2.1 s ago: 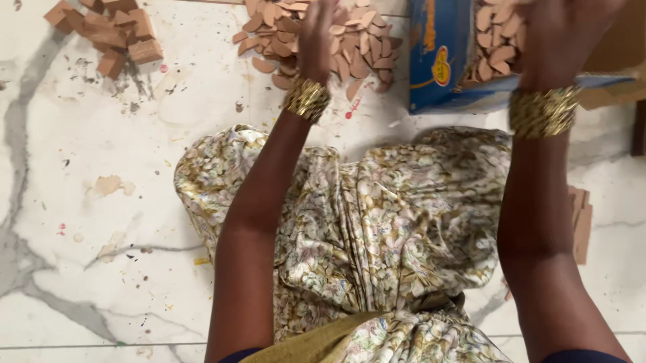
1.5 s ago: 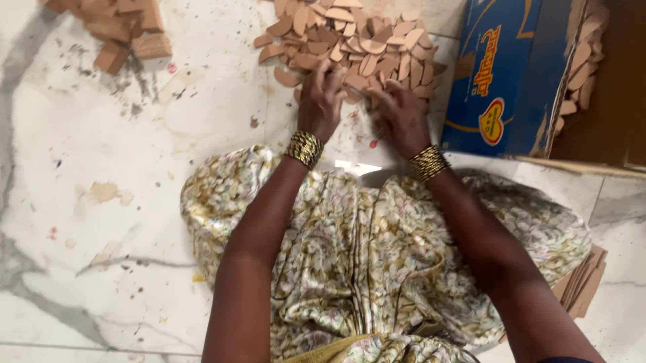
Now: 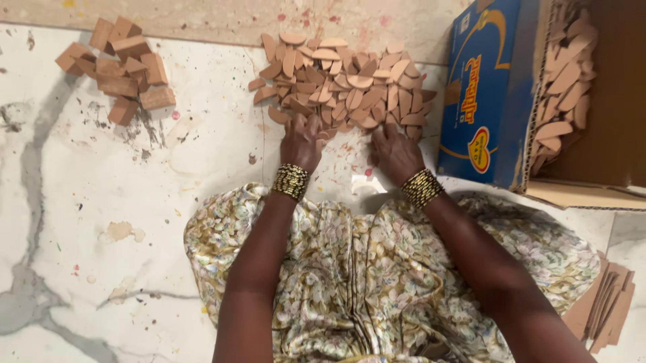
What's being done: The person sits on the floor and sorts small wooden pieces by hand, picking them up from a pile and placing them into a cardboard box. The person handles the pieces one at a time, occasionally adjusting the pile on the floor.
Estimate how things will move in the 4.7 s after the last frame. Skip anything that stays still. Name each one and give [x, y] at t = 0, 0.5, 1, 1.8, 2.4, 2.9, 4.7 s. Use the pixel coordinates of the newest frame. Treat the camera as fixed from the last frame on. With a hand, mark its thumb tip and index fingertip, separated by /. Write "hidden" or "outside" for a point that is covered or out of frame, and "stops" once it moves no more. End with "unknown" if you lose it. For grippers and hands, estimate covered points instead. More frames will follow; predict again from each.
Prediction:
first handful of curved wooden pieces: hidden hidden [317, 127] [305, 114] [262, 115] [270, 117] hidden
left hand: [325, 138]/[317, 127] [319, 106]/[326, 117] [302, 97]/[325, 106] [287, 87]/[313, 89] [229, 93]/[243, 88] [236, 100]/[244, 91] [284, 107]/[282, 97]
right hand: [373, 151]/[377, 140] [369, 136]/[369, 126] [376, 114]/[368, 100] [305, 126]/[313, 107] [288, 101]/[287, 97] [267, 89]/[261, 71] unknown

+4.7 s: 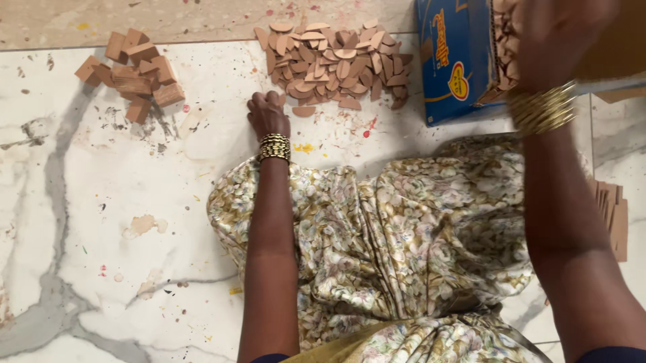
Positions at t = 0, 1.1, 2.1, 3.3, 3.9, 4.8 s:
second handful of curved wooden pieces: hidden [370, 94] [365, 103] [367, 108] [370, 106] [374, 102]
left hand: [278, 105]/[275, 97] [312, 101]/[308, 92] [331, 108]/[322, 91] [321, 84]/[321, 85] [327, 87]/[321, 84] [335, 111]/[324, 108]

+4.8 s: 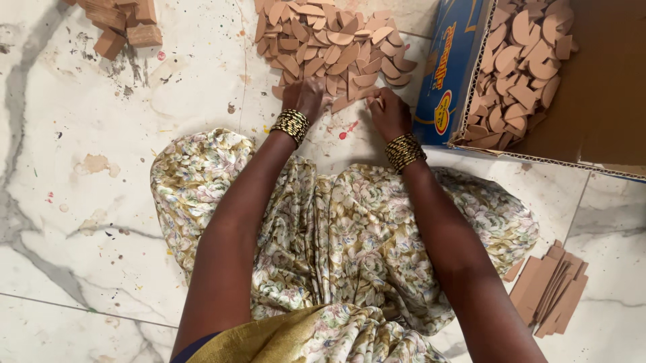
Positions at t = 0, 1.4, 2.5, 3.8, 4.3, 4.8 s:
left hand: [333, 96]/[321, 89] [326, 34]/[325, 37] [396, 56]/[412, 23] [305, 88]/[308, 79] [305, 92]/[299, 85] [287, 51]/[292, 62]
right hand: [364, 94]/[370, 95] [359, 106]/[360, 100] [394, 74]/[388, 67] [320, 124]/[319, 116] [311, 98]/[313, 86] [320, 79]/[322, 80]

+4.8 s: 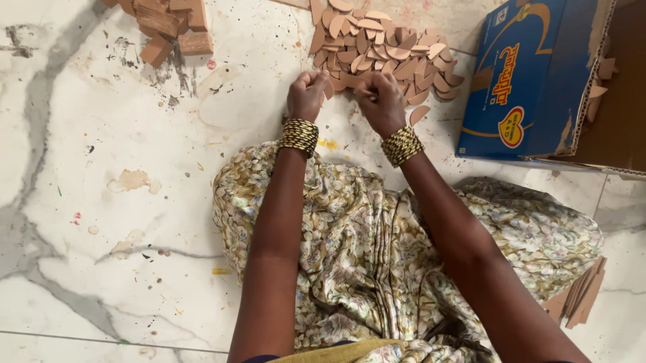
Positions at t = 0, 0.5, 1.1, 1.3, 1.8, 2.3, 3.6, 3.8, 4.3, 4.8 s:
third handful of curved wooden pieces: [326, 87] [305, 86] [311, 97] [312, 96] [321, 94] [326, 97] [334, 97] [329, 96] [333, 100] [328, 99]
left hand: [323, 62]/[325, 72] [286, 51]/[302, 55] [293, 58]/[302, 57] [289, 56]/[302, 56] [301, 61]/[323, 66] [309, 61]/[333, 71] [324, 62]/[342, 70] [322, 59]/[337, 67] [325, 63]/[342, 73] [320, 64]/[336, 73]
right hand: [355, 90]/[358, 91] [315, 113]/[313, 93] [353, 76]/[356, 72] [322, 85]/[322, 71] [349, 77]/[350, 72] [385, 89]/[389, 88] [365, 79]/[369, 77] [372, 94]/[378, 94] [378, 76]/[382, 76] [371, 95]/[370, 72]

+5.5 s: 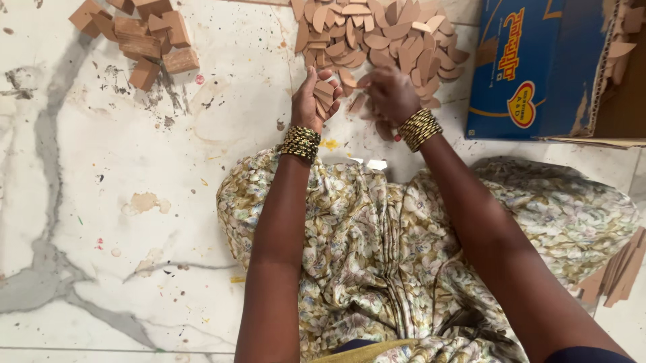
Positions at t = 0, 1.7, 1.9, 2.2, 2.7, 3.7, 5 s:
left hand: [310, 63]/[328, 70] [297, 51]/[324, 48] [304, 58]/[323, 55] [323, 78]/[326, 74] [399, 75]/[401, 55] [365, 88]/[362, 79] [370, 60]/[367, 55]

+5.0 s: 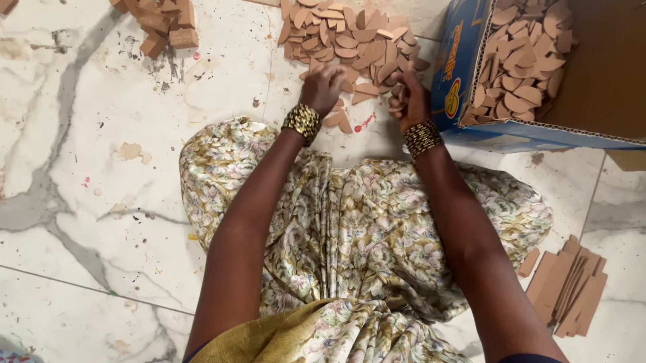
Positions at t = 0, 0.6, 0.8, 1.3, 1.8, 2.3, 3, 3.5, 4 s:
fourth handful of curved wooden pieces: [397, 101] [386, 104] [383, 101] [389, 101] [391, 98] [385, 102] [381, 104] [377, 94] hidden
left hand: [352, 66]/[351, 63] [368, 94]/[359, 85] [379, 81]/[373, 73] [337, 93]/[322, 87] [337, 104]/[335, 98] [341, 95]/[336, 91] [352, 118]/[338, 107] [357, 91]/[353, 84] [353, 130]/[353, 122]
right hand: [396, 66]/[392, 72] [382, 79]/[377, 79] [395, 62]/[369, 76] [387, 66]/[381, 78] [383, 77]/[381, 72] [375, 81]/[371, 79] [373, 85]/[368, 83] [365, 87]/[363, 83] outside

